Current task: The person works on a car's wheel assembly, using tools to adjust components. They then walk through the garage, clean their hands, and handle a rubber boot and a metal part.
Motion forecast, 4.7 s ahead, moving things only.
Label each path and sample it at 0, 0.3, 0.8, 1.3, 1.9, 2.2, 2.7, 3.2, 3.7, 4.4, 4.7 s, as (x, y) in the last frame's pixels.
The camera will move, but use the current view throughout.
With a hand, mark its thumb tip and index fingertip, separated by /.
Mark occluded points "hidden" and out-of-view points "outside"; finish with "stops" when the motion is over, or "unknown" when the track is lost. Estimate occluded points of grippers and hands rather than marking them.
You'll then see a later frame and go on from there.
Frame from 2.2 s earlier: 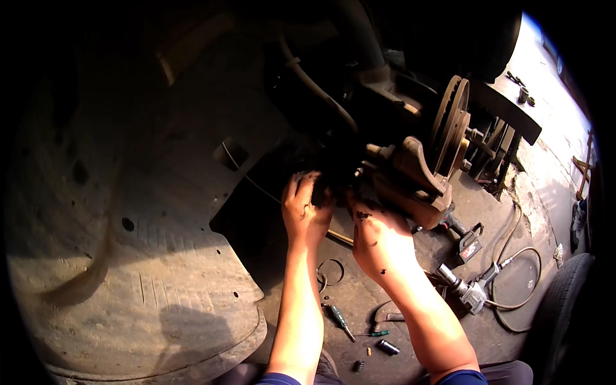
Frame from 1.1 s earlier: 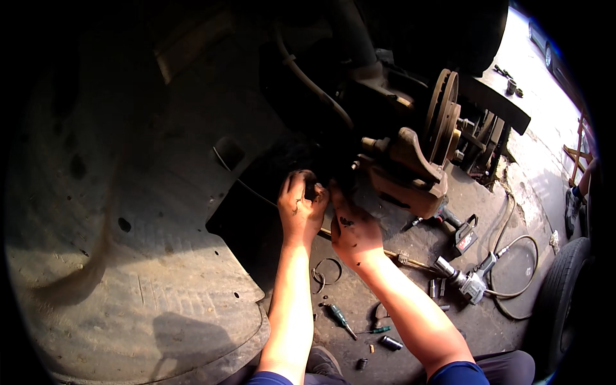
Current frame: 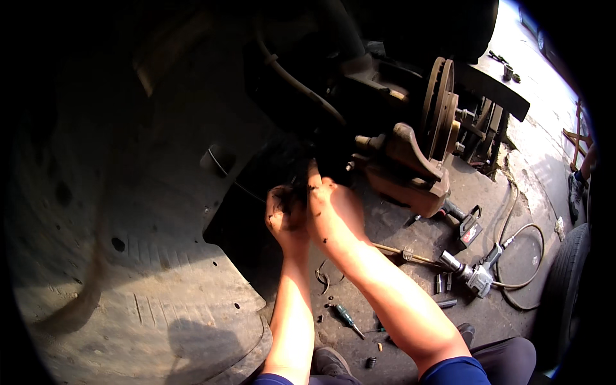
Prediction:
black rubber boot piece: (286, 200) (279, 212) (298, 189) (302, 197) (317, 200) (332, 210) (336, 247) (338, 272) (252, 285) (263, 279) (263, 279)
dark-handled knife: hidden hidden (331, 211) (384, 237) hidden hidden hidden hidden hidden hidden hidden
left hand: (294, 194)/(294, 193) (276, 211)/(275, 207) (313, 181)/(306, 175) (307, 195)/(305, 184) (326, 209)/(325, 186) (344, 209)/(347, 197) (350, 220)/(351, 212) (329, 260)/(330, 255) (253, 290)/(243, 278) (298, 206)/(309, 208) (303, 185)/(341, 186)
right hand: (317, 198)/(318, 166) (312, 200)/(314, 165) (340, 225)/(339, 192) (383, 246)/(389, 226) (346, 204)/(347, 201) (332, 215)/(336, 212) (332, 234)/(332, 209) (337, 213)/(341, 205) (367, 211)/(366, 212) (386, 234)/(387, 225) (389, 240)/(388, 232)

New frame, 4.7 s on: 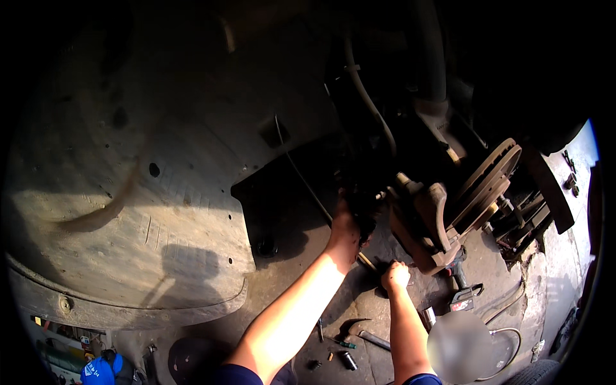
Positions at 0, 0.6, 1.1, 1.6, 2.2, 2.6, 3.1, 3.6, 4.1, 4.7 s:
dark-handled knife: hidden (389, 245) (369, 249) (367, 202) hidden hidden hidden hidden hidden hidden
left hand: (340, 186)/(372, 203) (348, 191)/(374, 199) (347, 187)/(375, 181) (353, 181)/(377, 176) (355, 180)/(350, 162) (352, 179)/(351, 165) (352, 174)/(355, 161) (357, 183)/(355, 160) (356, 182)/(354, 160) (354, 174)/(353, 157)
right hand: (392, 269)/(395, 262) (389, 257)/(395, 248) (369, 262)/(380, 233) (363, 231)/(377, 189) (363, 218)/(373, 181) (360, 212)/(369, 178) (357, 197)/(363, 179) (351, 191)/(358, 176) (347, 193)/(357, 172) (347, 210)/(351, 196)

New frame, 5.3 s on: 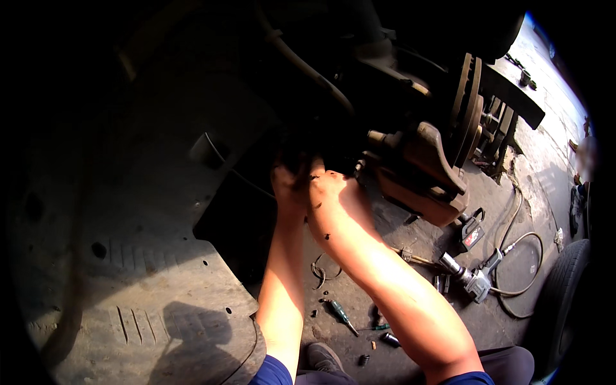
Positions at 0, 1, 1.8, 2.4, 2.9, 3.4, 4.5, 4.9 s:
dark-handled knife: hidden hidden hidden hidden hidden hidden (324, 173) (350, 236)
left hand: (307, 155)/(304, 146) (308, 154)/(305, 139) (301, 157)/(301, 147) (296, 160)/(299, 149) (286, 161)/(296, 148) (287, 165)/(301, 148) (304, 157)/(301, 150) (302, 157)/(297, 148)
right hand: (322, 199)/(323, 181) (332, 191)/(326, 158) (328, 196)/(321, 168) (320, 189)/(319, 177) (315, 189)/(314, 180) (326, 194)/(325, 191) (340, 197)/(327, 151) (354, 234)/(344, 210)

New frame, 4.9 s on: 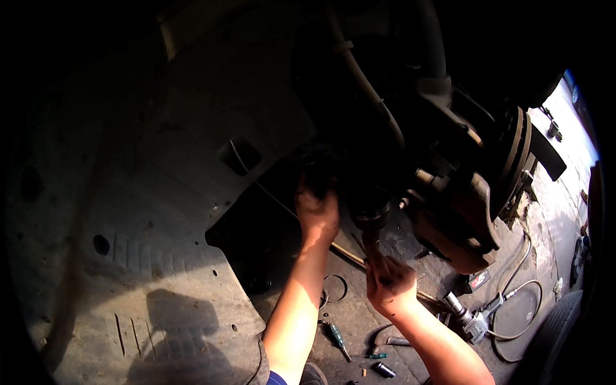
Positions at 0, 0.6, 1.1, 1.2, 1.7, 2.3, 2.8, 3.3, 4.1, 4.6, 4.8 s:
greasy black rubber boot piece: (320, 179) (325, 186) hidden hidden hidden (342, 188) (346, 181) (325, 185) (298, 251) (271, 270) (271, 270)
dark-handled knife: (370, 267) (375, 283) hidden hidden hidden hidden (334, 254) hidden hidden hidden hidden
drive axle with metal CV joint: (370, 212) (370, 212) (370, 212) (370, 212) (370, 212) (370, 212) (370, 212) (361, 215) (366, 208) (364, 201) (349, 203)
left hand: (333, 177)/(330, 167) (337, 182)/(333, 170) (342, 184)/(338, 176) (345, 186)/(342, 182) (340, 180)/(342, 175) (347, 177)/(354, 173) (338, 180)/(340, 176) (334, 173)/(330, 160) (289, 252)/(282, 252) (296, 309)/(281, 289) (321, 337)/(308, 317)
right hand: (372, 265)/(368, 240) (379, 288)/(383, 286) (348, 228)/(344, 209) (359, 196)/(357, 183) (351, 181)/(348, 179) (365, 163)/(362, 158) (338, 261)/(359, 249) (344, 227)/(347, 217) (332, 225)/(335, 214) (351, 229)/(355, 209) (343, 231)/(345, 214)

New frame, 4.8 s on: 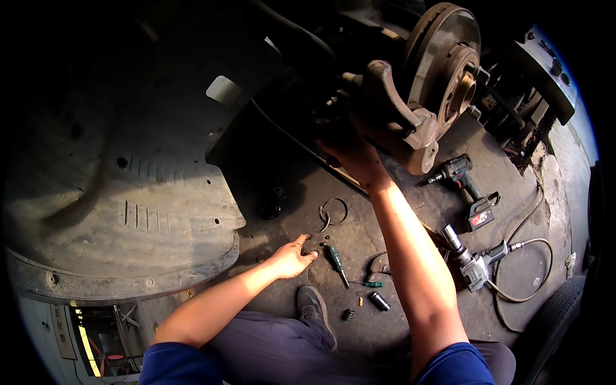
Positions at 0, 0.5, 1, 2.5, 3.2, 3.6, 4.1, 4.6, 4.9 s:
drive axle with metal CV joint: (329, 121) (336, 119) (350, 127) (340, 104) (331, 104) (331, 104) (330, 106) (343, 110) (342, 109)
brake disc and caliper assembly: (419, 89) (419, 89) (419, 89) (419, 89) (419, 89) (419, 89) (417, 83) (447, 39) (460, 50)
left hand: (315, 253)/(307, 235) (287, 212)/(312, 211) (338, 236)/(327, 207) (355, 264)/(347, 231) (357, 269)/(353, 237) (363, 273)/(362, 242) (335, 153)/(345, 154) (351, 143)/(363, 149) (356, 127)/(364, 142)
right hand: (319, 143)/(324, 130) (336, 157)/(340, 142) (372, 191)/(378, 169) (340, 113)/(337, 126) (381, 157)/(360, 144) (380, 154)/(368, 158) (431, 139)/(418, 122) (459, 105)/(438, 91) (471, 111)/(455, 93)

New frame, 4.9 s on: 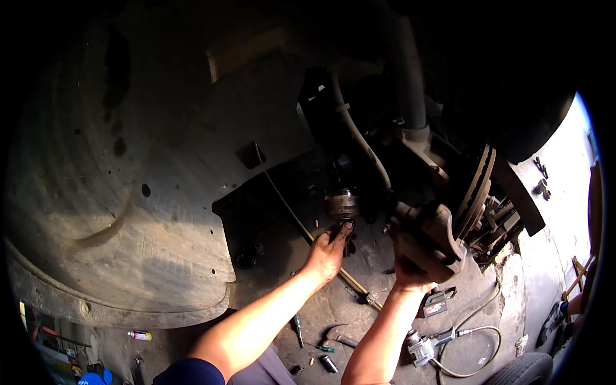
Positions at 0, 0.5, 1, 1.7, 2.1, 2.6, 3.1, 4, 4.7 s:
drive axle with metal CV joint: (342, 205) (358, 202) (370, 215) hidden hidden hidden hidden hidden hidden
brake disc and caliper assembly: (453, 219) (446, 223) (441, 229) (443, 227) (446, 231) (446, 231) (446, 231) hidden hidden
left hand: (349, 223)/(350, 235) (370, 215)/(373, 212) (370, 238)/(370, 230) (325, 260)/(334, 258) (311, 306)/(318, 308) outside outside (55, 354)/(60, 353) outside
right hand: (446, 233)/(438, 215) (432, 237)/(430, 213) (420, 233)/(421, 220) (426, 259)/(419, 245) (395, 324)/(380, 302) outside unknown

